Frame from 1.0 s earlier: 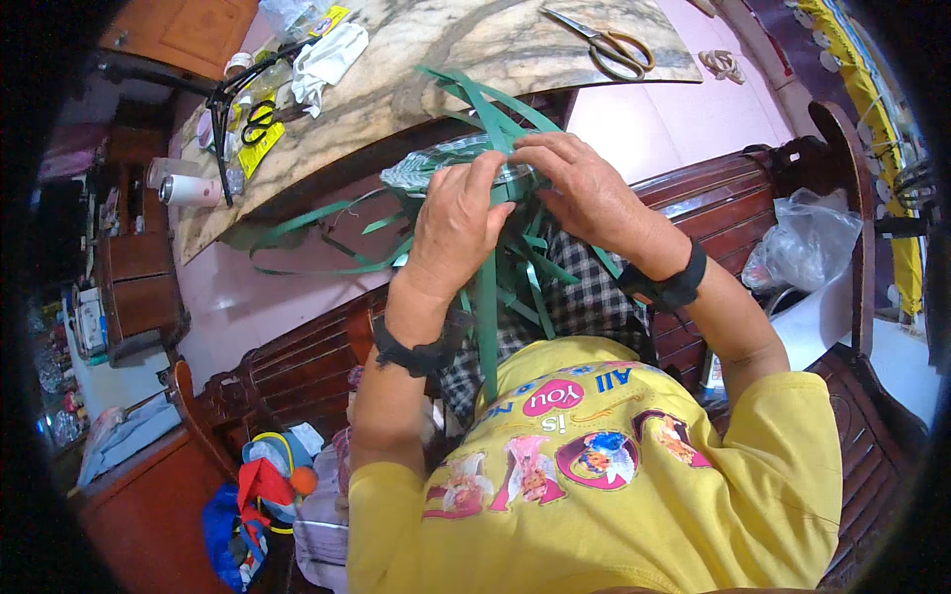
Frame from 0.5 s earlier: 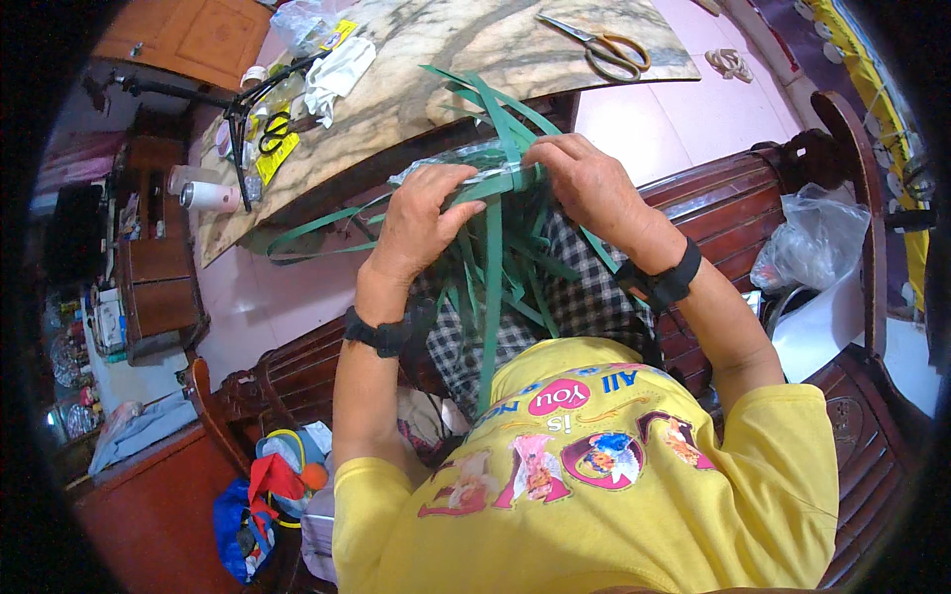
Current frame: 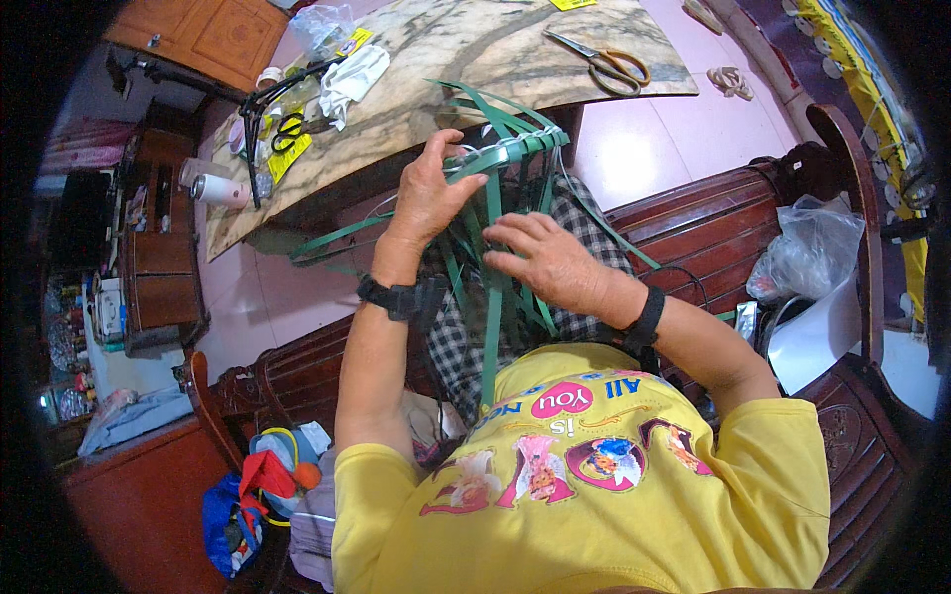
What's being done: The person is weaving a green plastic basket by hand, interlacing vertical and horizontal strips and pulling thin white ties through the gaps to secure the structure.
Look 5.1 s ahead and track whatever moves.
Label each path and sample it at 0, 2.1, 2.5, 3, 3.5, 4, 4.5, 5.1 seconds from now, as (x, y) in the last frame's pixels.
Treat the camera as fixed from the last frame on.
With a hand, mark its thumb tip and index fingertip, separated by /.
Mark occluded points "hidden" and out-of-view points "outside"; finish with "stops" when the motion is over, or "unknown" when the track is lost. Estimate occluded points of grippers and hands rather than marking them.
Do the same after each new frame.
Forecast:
green and white woven basket: (498, 157) (493, 167) (483, 173) (483, 173) (483, 172) (491, 162) stops
thin white plastic tie: (473, 150) (460, 111) (340, 155) (365, 229) (474, 202) (487, 210) (470, 217) (420, 205)
left hand: (482, 178)/(459, 137) (464, 118)/(463, 110) (225, 144)/(236, 130) (146, 330)/(167, 340) (408, 195)/(403, 181) (455, 169)/(455, 160) (452, 177)/(453, 161) (441, 148)/(447, 161)
right hand: (519, 268)/(496, 254) (509, 213)/(508, 225) (513, 214)/(517, 227) (513, 214)/(513, 225) (517, 214)/(516, 226) (507, 207)/(505, 221) (498, 211)/(497, 227) (503, 216)/(500, 231)

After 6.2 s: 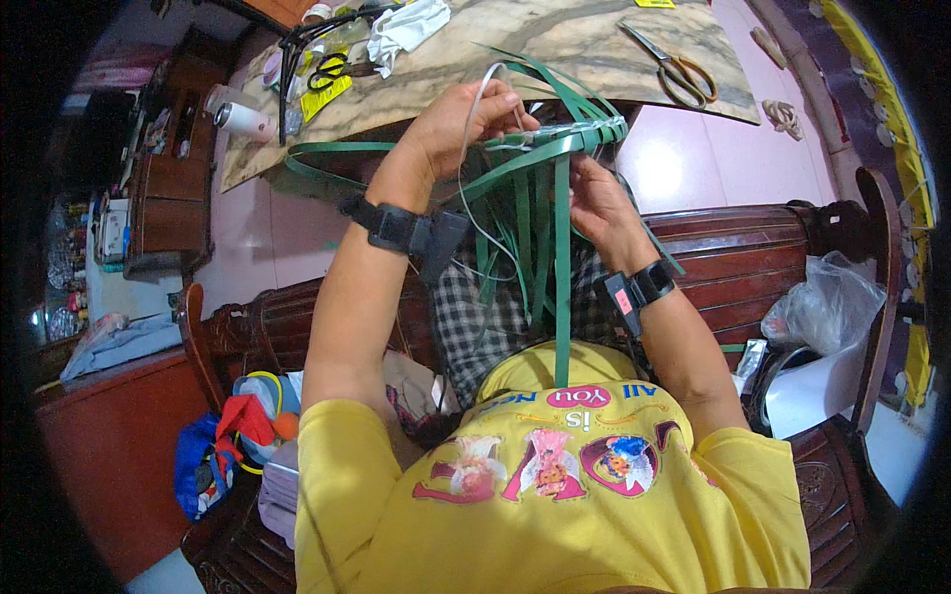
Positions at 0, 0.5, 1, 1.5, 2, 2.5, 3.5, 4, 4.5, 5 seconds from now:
green and white woven basket: (550, 146) (560, 143) (549, 139) (543, 138) (538, 142) (539, 142) (562, 150) (580, 162) (575, 171) (570, 163)
thin white plastic tie: (464, 163) (478, 166) (475, 169) (476, 168) (494, 96) (511, 94) (687, 198) (689, 325) (557, 405) (575, 375)
left hand: (523, 96)/(525, 113) (531, 97)/(530, 117) (520, 90)/(522, 110) (505, 83)/(511, 99) (512, 114)/(516, 113) (529, 124)/(519, 130) (593, 231)/(599, 192) (599, 270)/(613, 248) (517, 277)/(468, 235) (478, 227)/(482, 197)
right hand: (564, 152)/(555, 153) (590, 139)/(592, 149) (583, 139)/(574, 143) (573, 144)/(569, 159) (524, 42)/(522, 71) (522, 35)/(525, 48) (745, 141)/(749, 194) (744, 278)/(735, 308) (604, 403)/(632, 379) (626, 356)/(653, 344)

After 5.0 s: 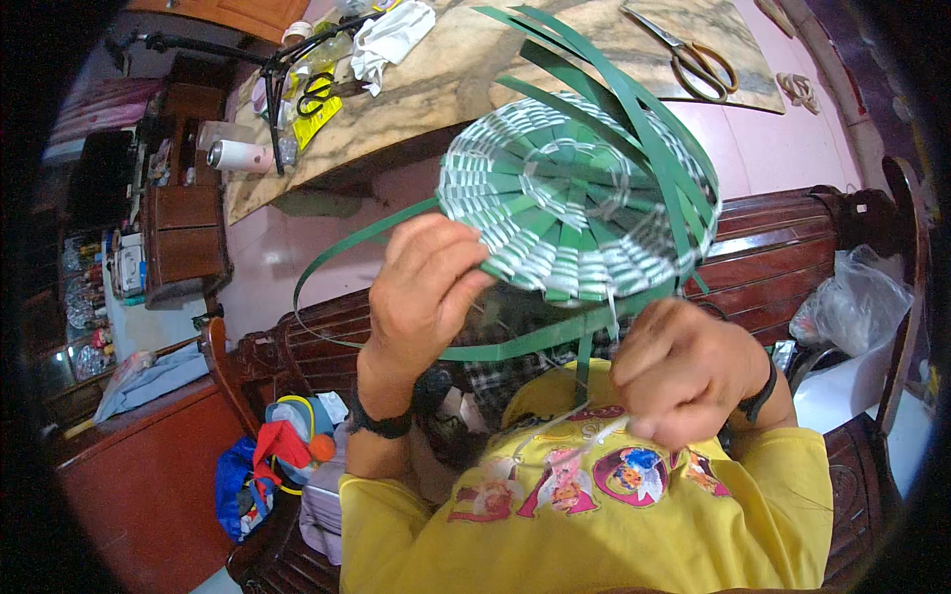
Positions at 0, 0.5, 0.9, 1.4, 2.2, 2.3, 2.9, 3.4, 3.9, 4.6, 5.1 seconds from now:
green and white woven basket: (576, 196) (582, 147) (602, 162) (558, 155) (483, 152) (483, 151) (479, 155) (488, 170) (498, 175) (495, 171) (491, 172)
thin white plastic tie: (587, 441) (500, 225) (833, 188) (777, 189) (729, 193) (732, 197) (749, 160) (805, 239) (554, 173) (578, 169) (581, 168)
left hand: (482, 275)/(481, 248) (607, 203)/(622, 168) (584, 180)/(590, 150) (531, 154)/(537, 134) (440, 164)/(442, 152) (440, 165)/(443, 153) (438, 172)/(442, 161) (451, 192)/(454, 175) (475, 200)/(475, 180) stops
right hand: (635, 435)/(666, 410) (671, 81)/(674, 161) unknown

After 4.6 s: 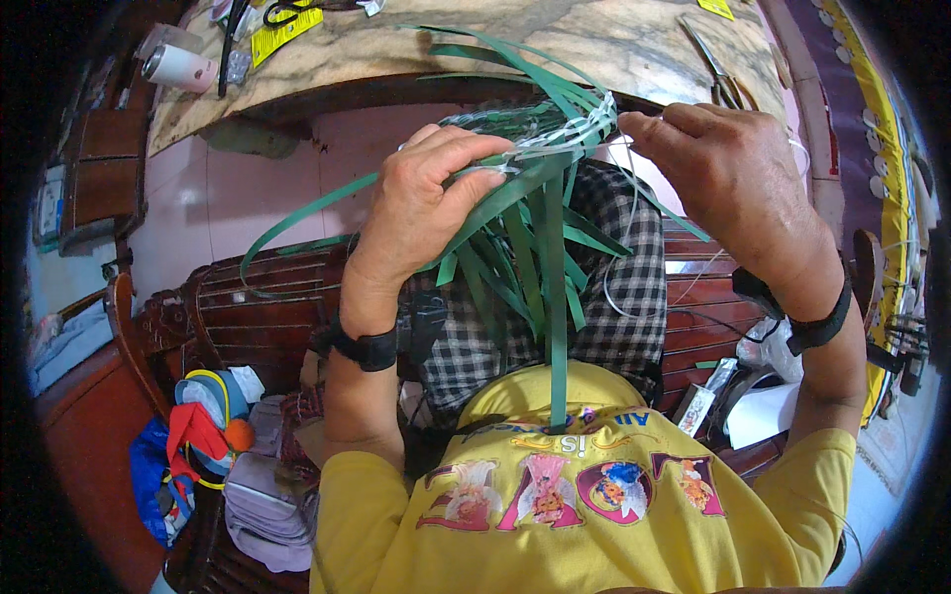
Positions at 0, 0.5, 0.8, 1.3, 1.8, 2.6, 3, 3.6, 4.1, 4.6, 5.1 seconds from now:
green and white woven basket: (528, 141) (523, 141) (522, 140) (517, 161) (506, 165) (515, 132) (513, 126) (509, 123) (505, 122) (511, 126) (492, 153)
thin white plastic tie: (630, 171) (634, 171) (629, 175) (714, 55) (625, 228) (636, 114) (530, 109) (524, 106) (521, 106) (555, 125) (510, 89)
left hand: (492, 178)/(504, 145) (497, 176)/(504, 146) (499, 173)/(503, 143) (499, 164)/(504, 136) (484, 154)/(486, 129) (463, 144)/(464, 127) (457, 146)/(456, 127) (447, 142)/(447, 126) (445, 143)/(443, 128) (451, 150)/(449, 134) (455, 151)/(455, 132)
right hand: (664, 162)/(645, 134) (650, 127)/(617, 101) (640, 138)/(617, 114) (556, 127)/(555, 113) (510, 125)/(501, 115) (565, 189)/(554, 171) (482, 182)/(470, 179) (467, 156)/(442, 154) (470, 156)/(445, 157) (512, 160)/(504, 166) (519, 112)/(507, 73)

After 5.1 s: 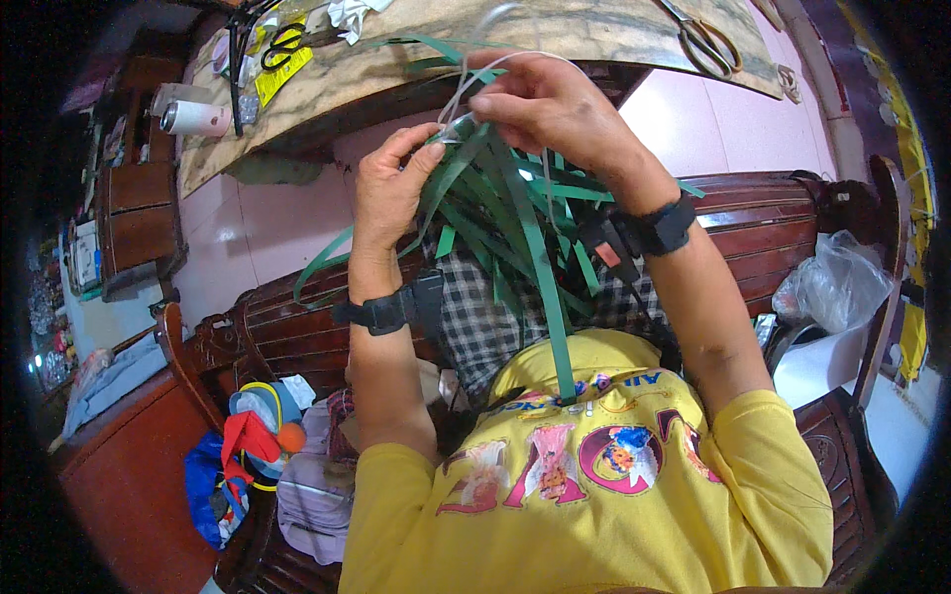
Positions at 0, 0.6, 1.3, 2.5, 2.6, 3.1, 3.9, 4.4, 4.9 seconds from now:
green and white woven basket: (475, 143) (472, 162) (477, 170) (477, 114) (475, 114) (484, 116) (491, 113) (494, 120) (498, 125)
thin white plastic tie: (468, 82) (439, 67) (431, 83) (462, 84) (460, 84) (520, 126) (623, 182) (504, 99) (533, 189)
left hand: (440, 146)/(440, 130) (437, 141)/(439, 126) (455, 140)/(450, 125) (412, 149)/(414, 142) (412, 149)/(414, 143) (426, 147)/(426, 140) (445, 144)/(440, 132) (450, 145)/(445, 133) (461, 145)/(456, 130)
right hand: (476, 99)/(465, 69) (436, 116)/(439, 103) (434, 126)/(450, 116) (456, 175)/(452, 172) (452, 177)/(451, 176) (501, 185)/(508, 186) (831, 303)/(834, 298) (512, 156)/(511, 134) (550, 197)/(580, 209)

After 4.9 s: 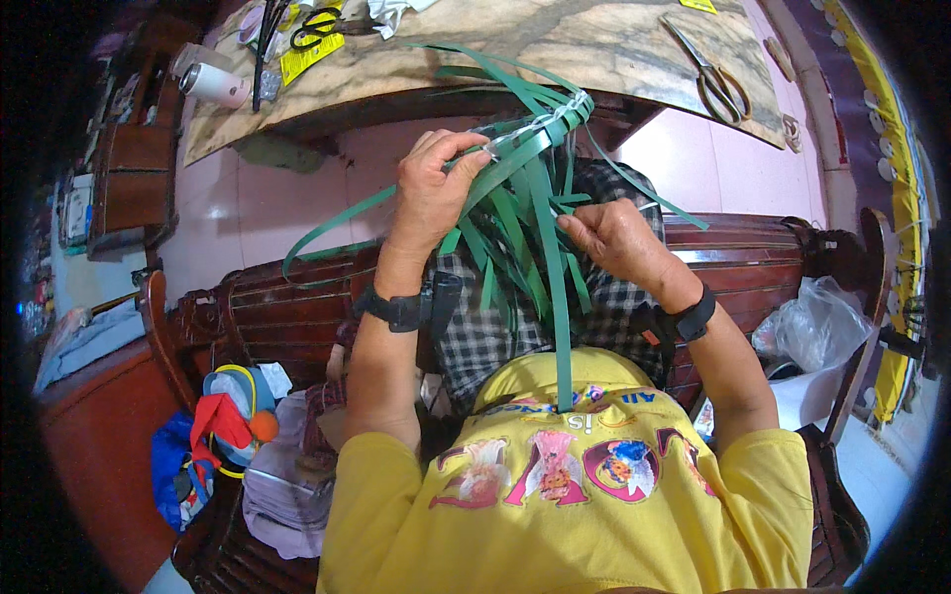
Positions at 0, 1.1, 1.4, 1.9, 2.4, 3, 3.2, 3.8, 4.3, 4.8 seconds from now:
green and white woven basket: (520, 143) (513, 135) (509, 136) (510, 135) (505, 126) (509, 140) (506, 137) (515, 154) stops
thin white plastic tie: (562, 208) (634, 232) (634, 232) (634, 232) (634, 232) (634, 232) (634, 232) (634, 232) hidden hidden
left hand: (482, 156)/(479, 140) (474, 156)/(472, 131) (474, 162)/(478, 129) (474, 154)/(479, 123) (474, 160)/(478, 123) (479, 165)/(482, 122) (470, 166)/(473, 116) (486, 182)/(496, 143) (527, 199)/(534, 162) (558, 210)/(563, 173)
right hand: (559, 217)/(584, 232) (571, 252)/(547, 224) (563, 278)/(539, 264) (534, 224)/(515, 200) (489, 160)/(487, 143) (552, 250)/(530, 237) (543, 265)/(528, 242) (640, 159)/(601, 179) (635, 182)/(612, 225) (659, 198)/(664, 250)

